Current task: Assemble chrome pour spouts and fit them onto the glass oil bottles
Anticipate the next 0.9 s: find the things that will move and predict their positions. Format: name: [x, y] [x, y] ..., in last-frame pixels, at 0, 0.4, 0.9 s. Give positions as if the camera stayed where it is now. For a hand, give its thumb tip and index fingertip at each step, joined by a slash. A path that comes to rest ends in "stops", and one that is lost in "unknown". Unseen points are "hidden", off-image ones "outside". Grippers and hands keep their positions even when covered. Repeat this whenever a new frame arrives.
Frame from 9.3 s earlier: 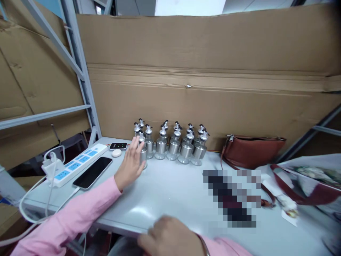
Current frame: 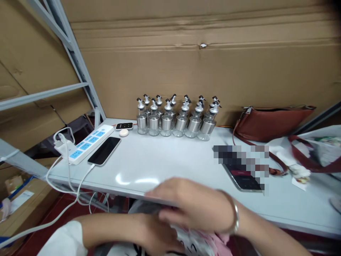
left hand: [179, 249]/[185, 236] [148, 127]/[137, 113] [149, 130]/[140, 123]
right hand: [159, 211]/[142, 196] [161, 158]/[159, 148] [161, 158]/[159, 147]

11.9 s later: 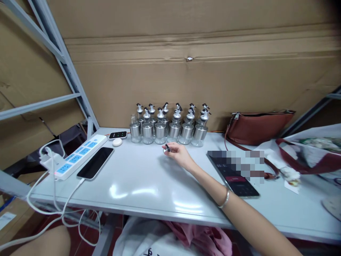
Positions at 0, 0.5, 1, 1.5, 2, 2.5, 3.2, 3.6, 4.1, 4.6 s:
chrome pour spout: [166, 149] [168, 147] [176, 147] [166, 149] [164, 152] [161, 148] [159, 149] [161, 150] [164, 150] [158, 144]
small black spout cap: hidden hidden hidden hidden hidden [172, 146] [168, 148] [168, 151] [167, 150] [165, 149]
right hand: [165, 152]/[162, 150] [166, 150]/[163, 147] [165, 149]/[165, 150] [167, 148]/[165, 144] [165, 149]/[169, 152] [173, 143]/[171, 149] [171, 153]/[168, 150] [168, 149]/[166, 149] [168, 146]/[168, 153] [169, 153]/[167, 159]

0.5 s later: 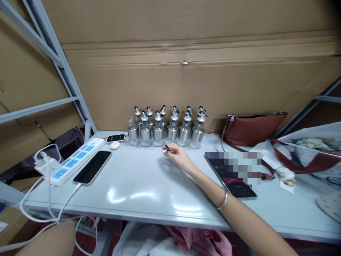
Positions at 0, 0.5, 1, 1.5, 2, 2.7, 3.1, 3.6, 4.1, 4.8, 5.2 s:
chrome pour spout: [166, 149] [174, 149] [164, 151] [162, 155] [159, 150] [157, 152] [159, 152] [162, 153] [155, 147] [161, 149] [165, 149]
small black spout cap: hidden hidden hidden hidden [170, 148] [166, 151] [166, 154] [165, 153] [163, 152] [164, 160] [165, 165]
right hand: [164, 152]/[161, 149] [163, 151]/[163, 153] [164, 151]/[163, 146] [163, 151]/[167, 154] [171, 145]/[169, 152] [169, 156]/[166, 153] [166, 152]/[164, 152] [165, 149]/[166, 156] [167, 155]/[165, 161] [163, 149]/[160, 152] [166, 146]/[169, 149]

